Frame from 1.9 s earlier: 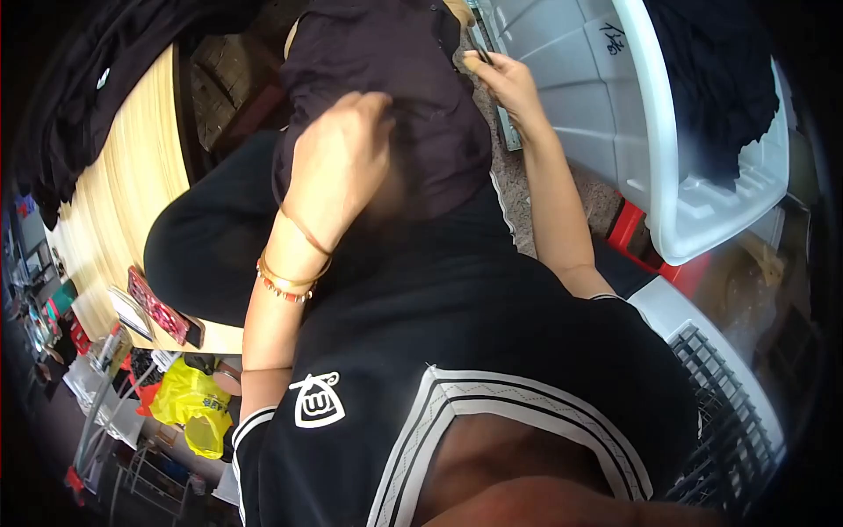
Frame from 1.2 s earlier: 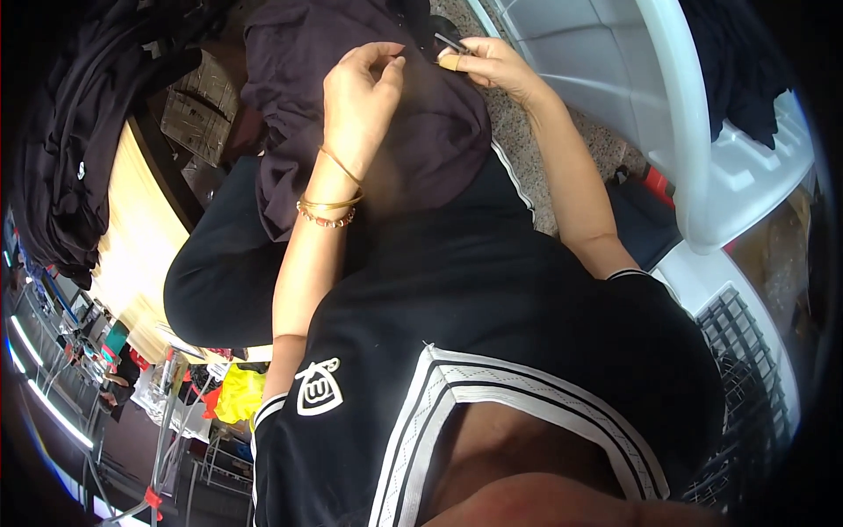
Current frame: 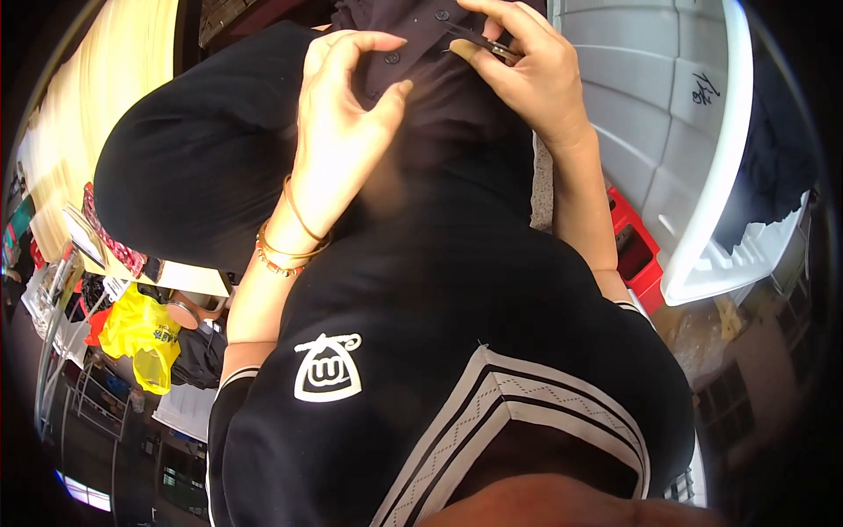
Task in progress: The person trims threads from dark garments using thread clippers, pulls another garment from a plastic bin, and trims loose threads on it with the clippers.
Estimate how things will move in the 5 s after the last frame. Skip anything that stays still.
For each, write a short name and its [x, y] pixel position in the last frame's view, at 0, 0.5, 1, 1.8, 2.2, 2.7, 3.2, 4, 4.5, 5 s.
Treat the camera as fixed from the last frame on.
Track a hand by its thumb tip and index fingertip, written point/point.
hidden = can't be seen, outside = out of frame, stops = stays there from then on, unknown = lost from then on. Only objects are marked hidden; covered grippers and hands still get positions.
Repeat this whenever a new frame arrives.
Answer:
black thread clippers: [482, 42] [471, 51] [430, 48] [488, 44] [467, 34] [471, 37] [440, 57] [482, 79] [469, 57] [468, 47]
left hand: [400, 82]/[389, 43] [362, 43]/[385, 35] [371, 43]/[391, 38] [417, 39]/[423, 19] [398, 42]/[419, 22] [403, 49]/[426, 26] [385, 45]/[403, 41] [396, 46]/[411, 37] [401, 50]/[419, 40] [396, 44]/[414, 35]
right hand: [460, 55]/outside [446, 74]/[452, 28] [432, 65]/[425, 23] [471, 56]/[471, 17] [461, 48]/[461, 9] [461, 43]/[473, 6] [441, 67]/[433, 38] [459, 90]/[454, 50] [460, 72]/[457, 33] [459, 62]/[448, 28]

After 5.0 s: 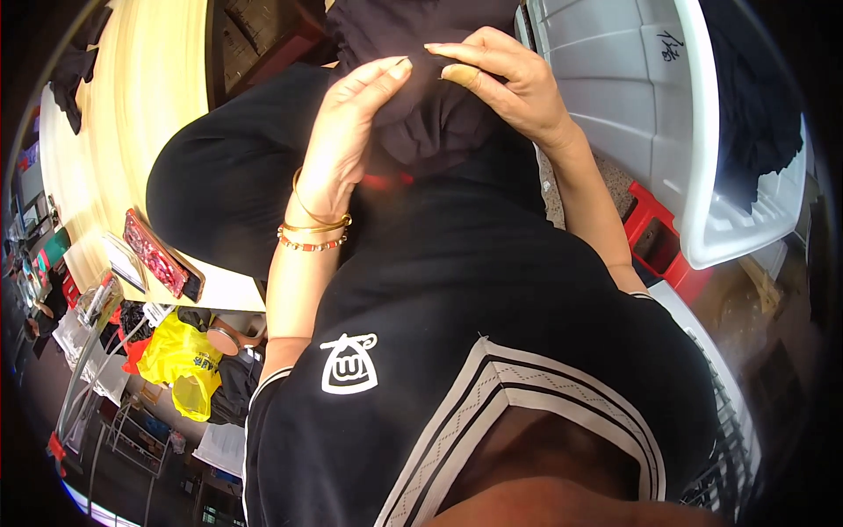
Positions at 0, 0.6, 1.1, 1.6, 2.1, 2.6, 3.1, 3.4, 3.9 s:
black thread clippers: [456, 65] [544, 32] [571, 87] [699, 67] [681, 12] [684, 28] [680, 73] [675, 124] [665, 154]
dark purple buttoned garment: [421, 86] outside [103, 31] stops
large white plastic bin: [672, 119] [672, 119] [672, 119] [738, 113] [699, 82] [696, 93] [705, 102] [701, 113] [698, 129]
right hand: [452, 78]/[436, 51] [550, 41]/[543, 14] [544, 86]/[547, 54] [665, 46]/[700, 47] [676, 33]/[694, 32] [678, 47]/[696, 47] [673, 93]/[695, 93] [666, 141]/[688, 133] [652, 157]/[682, 155]

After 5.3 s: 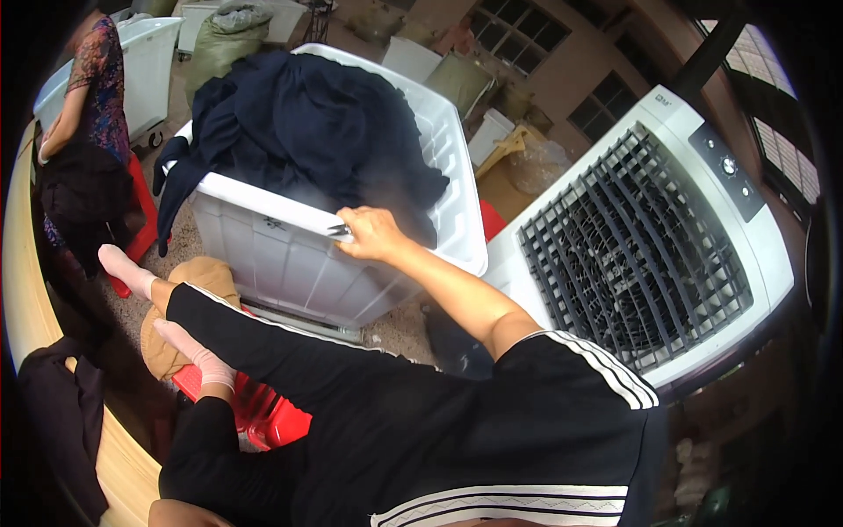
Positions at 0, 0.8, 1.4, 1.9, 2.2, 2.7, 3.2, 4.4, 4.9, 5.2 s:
black thread clippers: [340, 231] [336, 237] [335, 236] [329, 237] [355, 232] [338, 223] [346, 99] hidden [276, 317] [283, 338]
navy blue garment: hidden hidden hidden hidden hidden hidden [292, 127] [294, 180] [240, 302] [248, 302]
large white plastic bin: [329, 204] [337, 190] [331, 186] [328, 197] [340, 198] [331, 197] [381, 222] stops
left hand: [164, 319]/[192, 292] [170, 315]/[202, 289] [165, 324]/[203, 293] [161, 332]/[197, 298] [113, 475]/[78, 402] unknown
right hand: [338, 242]/[342, 219] [340, 245]/[342, 224] [338, 245]/[342, 224] [328, 248]/[329, 228] [351, 242]/[352, 221] [325, 230]/[335, 218] [331, 102]/[350, 89] [331, 122]/[316, 123] [269, 329]/[252, 304] [274, 334]/[261, 324]

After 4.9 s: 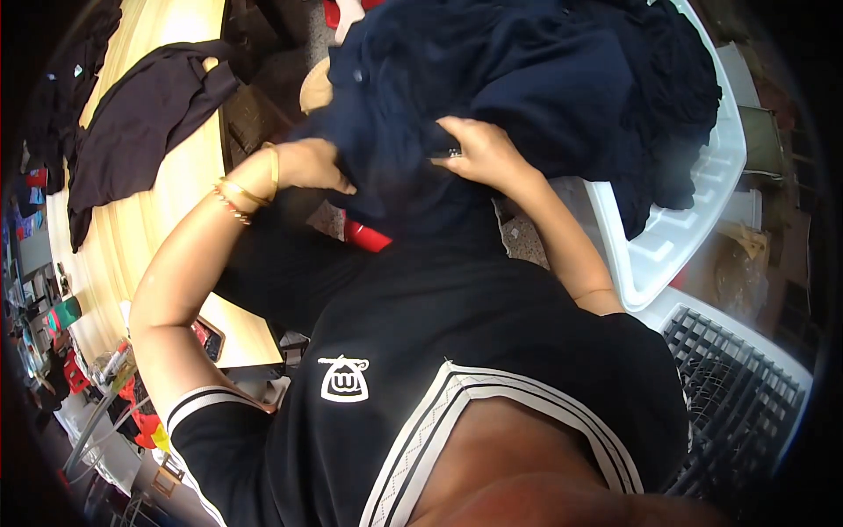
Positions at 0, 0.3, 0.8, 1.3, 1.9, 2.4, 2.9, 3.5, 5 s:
black thread clippers: [449, 153] [440, 173] [536, 118] [502, 139] [413, 165] [422, 213] [369, 163] [387, 145] [370, 166]
navy blue garment: [428, 112] [437, 118] [428, 132] [455, 114] [397, 150] [365, 144] [356, 135] [361, 140] [365, 143]
left hand: [349, 191]/[346, 168] [355, 169]/[348, 155] [328, 104]/[347, 86] [423, 91]/[439, 139] [351, 185]/[355, 182] [295, 168]/[302, 154] [301, 163]/[317, 136] [310, 164]/[330, 146] [305, 168]/[316, 151]
right hand: [434, 157]/[438, 123] [434, 164]/[433, 143] [502, 120]/[490, 139] [463, 139]/[467, 163] [417, 165]/[397, 142] [409, 201]/[398, 181] [378, 173]/[361, 148] [388, 163]/[374, 138] [381, 176]/[366, 158]

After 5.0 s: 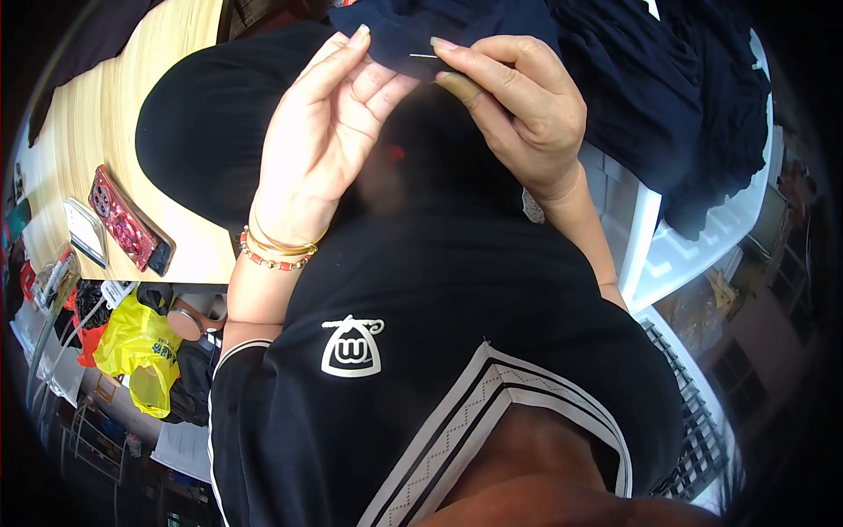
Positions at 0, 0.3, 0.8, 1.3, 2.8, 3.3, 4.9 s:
black thread clippers: [443, 63] [476, 60] [441, 59] [431, 63] [434, 74] [392, 59] [602, 16]
navy blue garment: [441, 33] [434, 35] [426, 49] [426, 64] [406, 66] [409, 86] outside
left hand: [344, 37]/[371, 19] [344, 40]/[376, 24] [387, 74]/[410, 46] [387, 79]/[412, 60] [368, 93]/[385, 85] [371, 96]/[387, 62] unknown
right hand: [448, 81]/[446, 51] [464, 79]/[468, 38] [444, 77]/[432, 27] [446, 81]/[430, 31] [429, 91]/[408, 64] [401, 68]/[379, 38] [581, 31]/outside

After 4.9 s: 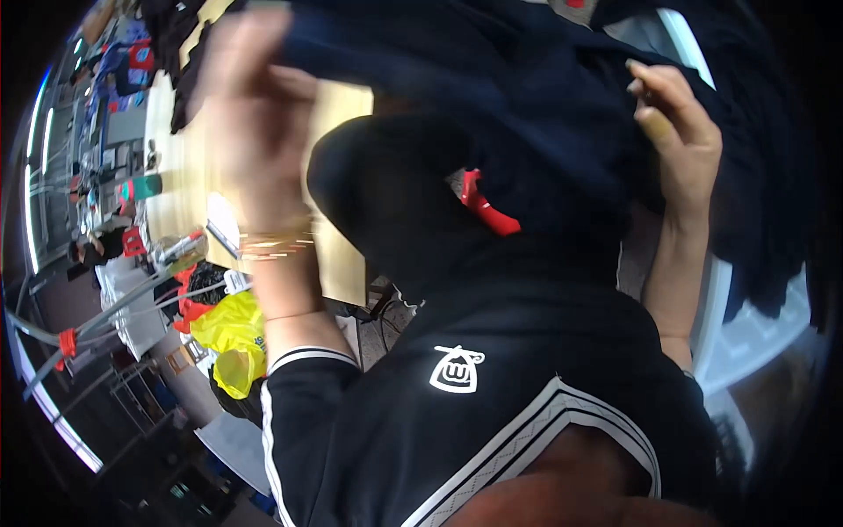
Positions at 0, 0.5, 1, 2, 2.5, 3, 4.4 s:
black thread clippers: [645, 95] [640, 96] [579, 146] [568, 170] [563, 169] [664, 153] [650, 147]
navy blue garment: [487, 79] [383, 97] [379, 137] [507, 116] [517, 127] [570, 103] [523, 154]
left hand: [249, 40]/[251, 30] [29, 186]/[26, 190] [65, 204]/[84, 189] outside [594, 69]/[591, 37] [543, 103]/[591, 63] [470, 158]/[496, 106]
right hand: [632, 113]/[629, 71] [611, 95]/[633, 62] [569, 154]/[579, 117] [568, 159]/[569, 134] [566, 162]/[565, 133] [663, 146]/[666, 122] [612, 140]/[627, 75]

